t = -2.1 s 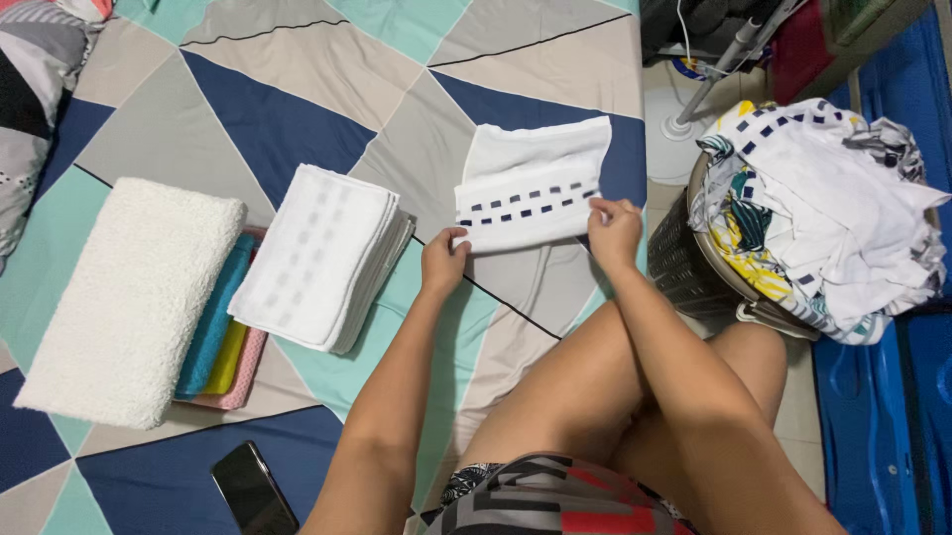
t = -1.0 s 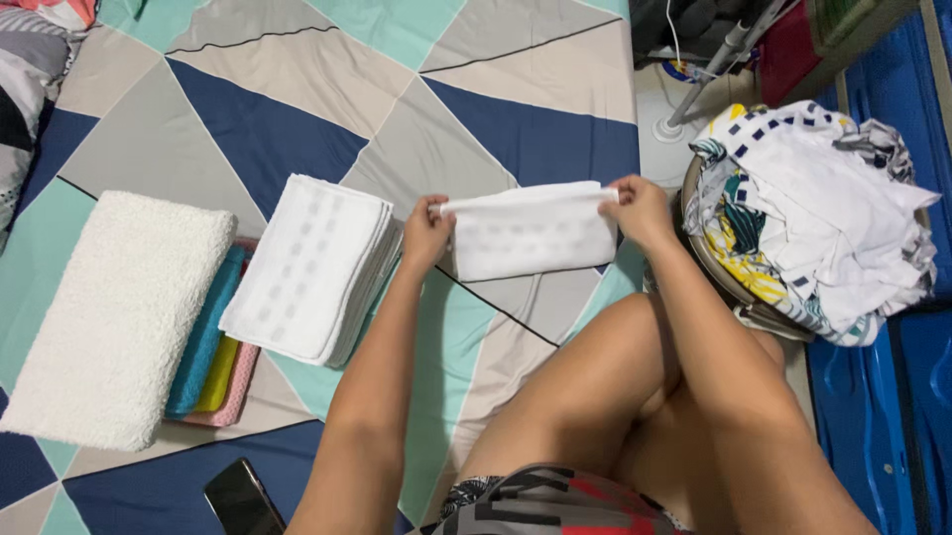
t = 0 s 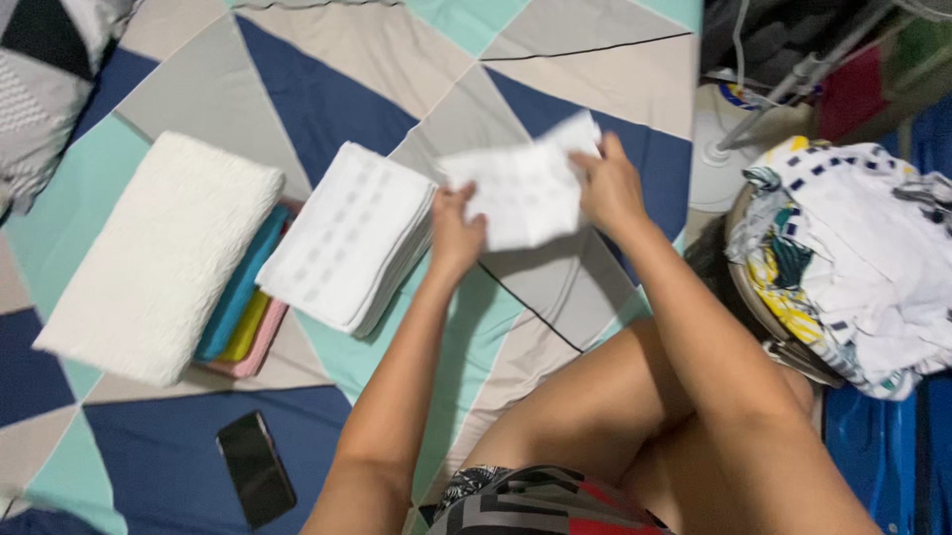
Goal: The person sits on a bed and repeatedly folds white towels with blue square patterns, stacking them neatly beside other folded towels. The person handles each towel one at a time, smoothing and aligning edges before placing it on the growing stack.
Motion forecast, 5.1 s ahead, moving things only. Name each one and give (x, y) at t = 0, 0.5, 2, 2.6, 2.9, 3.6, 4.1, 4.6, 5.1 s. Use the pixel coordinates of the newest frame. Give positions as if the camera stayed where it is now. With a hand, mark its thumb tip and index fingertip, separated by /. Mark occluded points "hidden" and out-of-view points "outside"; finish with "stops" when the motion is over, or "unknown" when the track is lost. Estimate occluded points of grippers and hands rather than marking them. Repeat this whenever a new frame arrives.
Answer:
white towel with blue squares: (524, 187) (348, 210) (347, 241) stops
white towel with blue squares: (870, 226) (870, 226) (870, 226) (863, 227) (881, 238) (626, 258) (579, 174) (558, 165) (571, 202)
left hand: (480, 221)/(470, 189) (347, 284)/(305, 260) (660, 277)/(659, 225) (716, 293)/(719, 246) (717, 236)/(711, 246) (620, 225)/(636, 222) (523, 115)/(522, 111) (503, 201)/(487, 187) (504, 232)/(494, 212)
right hand: (591, 178)/(570, 156) (402, 163)/(376, 150) (774, 257)/(812, 238) (851, 269)/(854, 267) (798, 249)/(789, 247) (682, 206)/(656, 212) (647, 104)/(675, 74) (625, 223)/(636, 207) (619, 205)/(627, 186)

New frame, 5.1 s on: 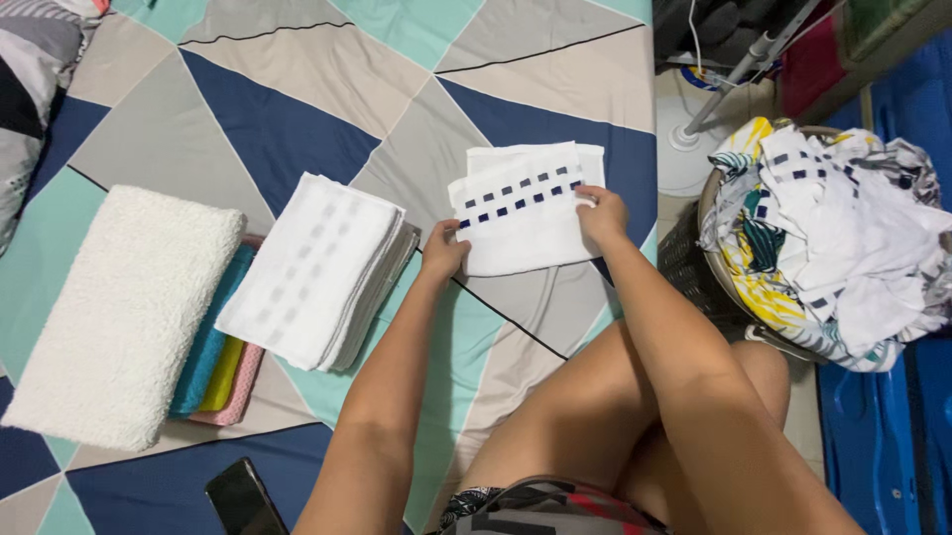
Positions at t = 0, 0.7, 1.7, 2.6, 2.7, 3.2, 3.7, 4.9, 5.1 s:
white towel with blue squares: (527, 208) (537, 239) (531, 218) (294, 247) (290, 256) (305, 242) (309, 277) stops
white towel with blue squares: (833, 205) (833, 205) (833, 205) (833, 205) (833, 205) (833, 205) (833, 205) (821, 211) (646, 242)
left hand: (467, 245)/(454, 226) (471, 314)/(471, 302) (473, 222)/(449, 206) (296, 314)/(247, 289) (293, 314)/(242, 292) (325, 260)/(289, 245) (356, 265)/(323, 238) (715, 276)/(718, 229) (663, 226)/(665, 204)
right hand: (575, 205)/(581, 185) (624, 297)/(615, 287) (586, 206)/(603, 174) (376, 200)/(338, 175) (358, 203)/(325, 184) (315, 241)/(295, 201) (407, 228)/(401, 182) (750, 261)/(742, 249) (751, 239)/(753, 221)

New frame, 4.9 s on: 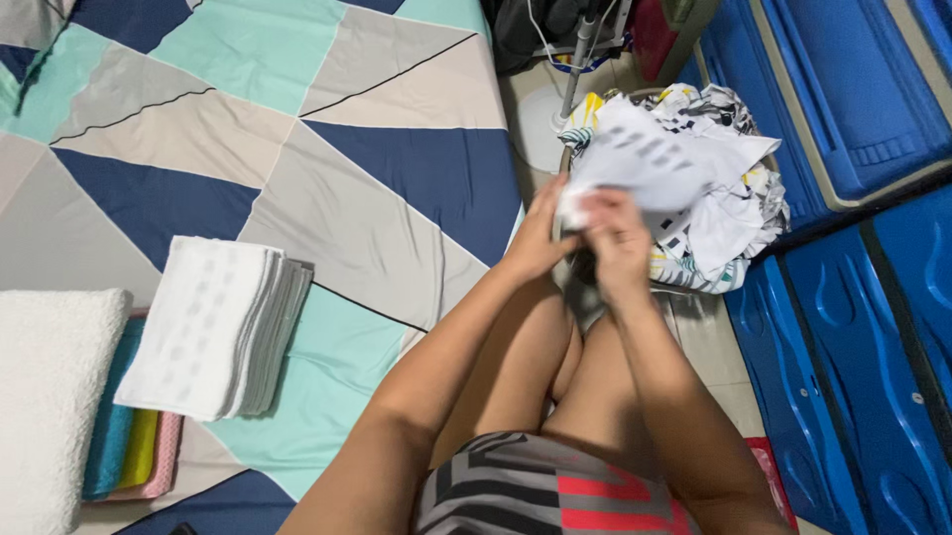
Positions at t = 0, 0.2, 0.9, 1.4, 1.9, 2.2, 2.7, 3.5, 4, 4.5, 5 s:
white towel with blue squares: (643, 163) (522, 225) (442, 298) (407, 204) (389, 182) (415, 212) (411, 246) (421, 250) (423, 247) (307, 246) (197, 312)
left hand: (582, 241)/(576, 199) (525, 207)/(525, 187) (412, 274)/(404, 268) (330, 133)/(349, 152) (351, 246)/(339, 247) (382, 284)/(371, 270) (370, 338)/(365, 330) (363, 255)/(352, 248) (389, 277)/(367, 256) (312, 294)/(282, 260) (238, 371)/(180, 369)
right hand: (592, 220)/(584, 211) (591, 201)/(589, 185) (494, 283)/(513, 270) (467, 136)/(476, 119) (485, 217)/(475, 199) (498, 253)/(491, 241) (505, 265)/(492, 263) (467, 204)/(470, 198) (489, 241)/(475, 223) (380, 200)/(342, 178) (264, 254)/(226, 246)

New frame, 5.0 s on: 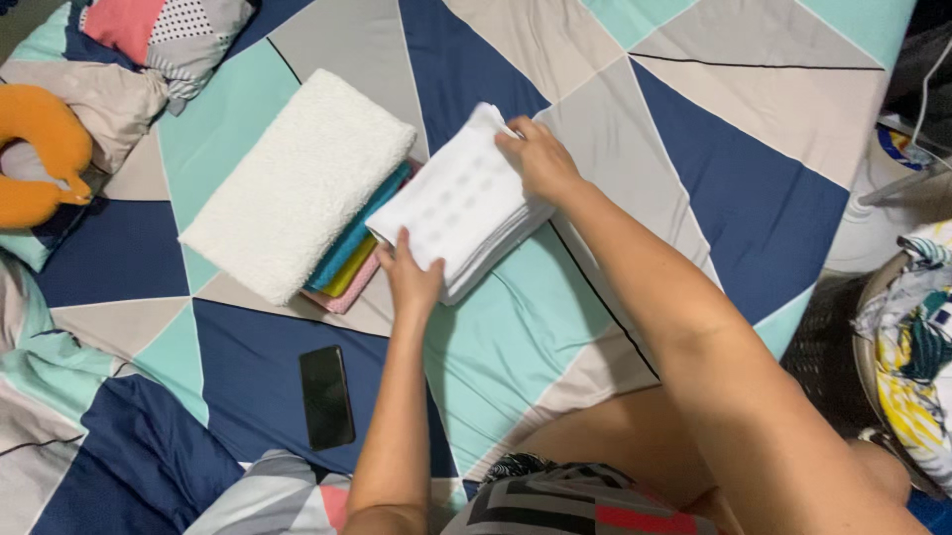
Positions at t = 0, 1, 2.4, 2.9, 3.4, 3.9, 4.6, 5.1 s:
white towel with blue squares: outside outside (797, 280) (608, 301) (624, 308) (656, 296) (648, 275) (646, 275)
left hand: (442, 259)/(399, 226) (627, 257)/(621, 207) (740, 261)/(750, 253) (589, 265)/(581, 272) (606, 257)/(623, 240) (588, 250)/(638, 279) (601, 230)/(583, 239) (615, 227)/(619, 230)
right hand: (519, 166)/(495, 140) (689, 238)/(707, 207) (691, 351)/(677, 335) (661, 283)/(657, 311) (697, 270)/(710, 260) (700, 280)/(681, 245) (711, 293)/(715, 287) (739, 283)/(738, 286)

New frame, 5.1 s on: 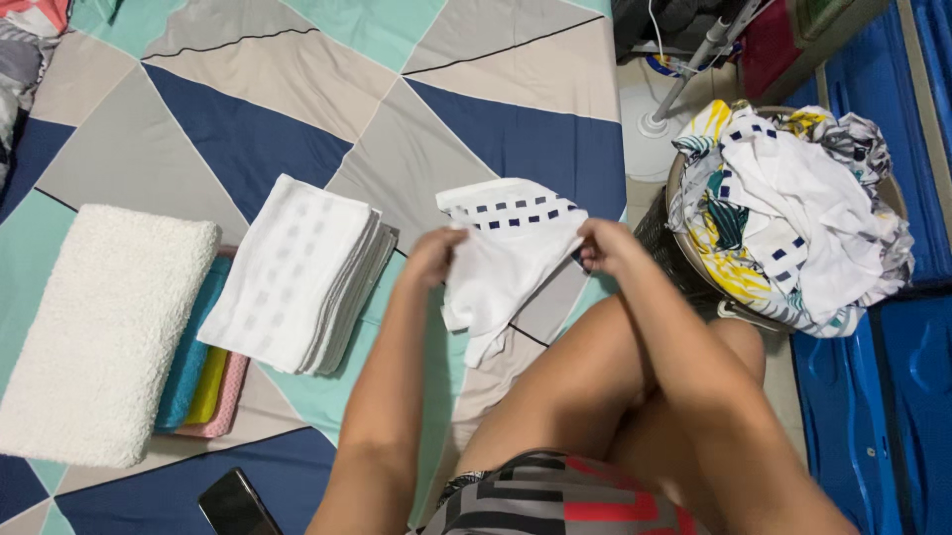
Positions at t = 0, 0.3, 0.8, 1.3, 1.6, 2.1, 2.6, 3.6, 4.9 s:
white towel with blue squares: (506, 256) (484, 211) (484, 158) (488, 195) (487, 203) (507, 248) (502, 235) (400, 222) (280, 275)
left hand: (462, 226)/(469, 227) (405, 139)/(408, 147) (401, 215)/(396, 219) (441, 260)/(425, 255) (432, 281)/(427, 270) (440, 332)/(438, 325) (428, 228)/(416, 217) (367, 276)/(331, 233) (344, 273)/(306, 244)
right hand: (581, 229)/(581, 232) (572, 116)/(567, 125) (567, 175)/(569, 174) (570, 224)/(573, 212) (587, 239)/(572, 221) (612, 281)/(607, 277) (557, 186)/(561, 179) (473, 183)/(437, 157) (345, 248)/(328, 207)

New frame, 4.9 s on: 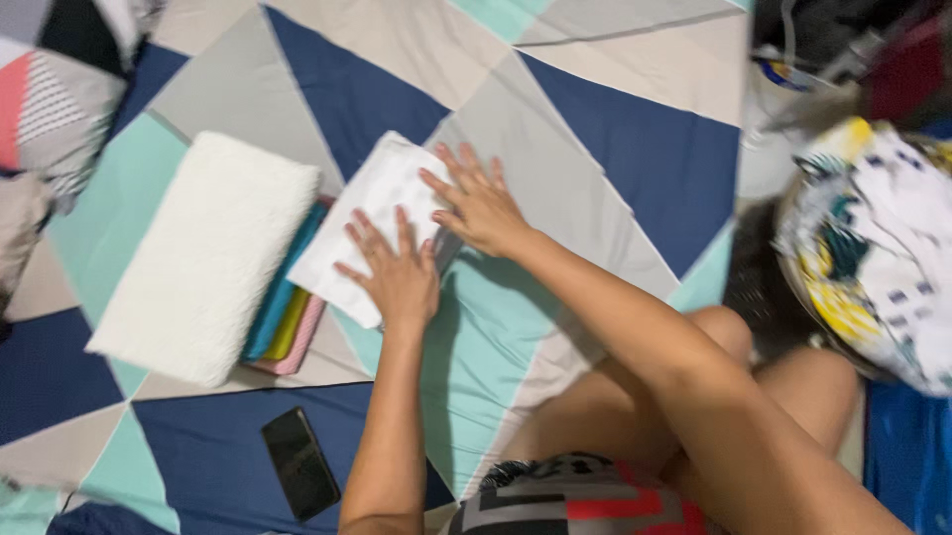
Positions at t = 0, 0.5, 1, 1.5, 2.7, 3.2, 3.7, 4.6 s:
white towel with blue squares: (910, 215) (910, 215) (916, 247) (714, 225) (583, 259) (592, 104) (596, 207) (610, 260)
left hand: (430, 246)/(397, 210) (659, 262)/(664, 211) (721, 283)/(732, 244) (674, 204)/(690, 206) (512, 233)/(482, 224) (504, 70)/(487, 48) (528, 283)/(519, 260) (530, 324)/(530, 310)
right hand: (434, 220)/(424, 175) (802, 233)/(844, 215) (895, 247)/(900, 242) (727, 182)/(730, 153) (662, 214)/(662, 203) (716, 61)/(721, 45) (653, 276)/(653, 260) (700, 307)/(691, 293)

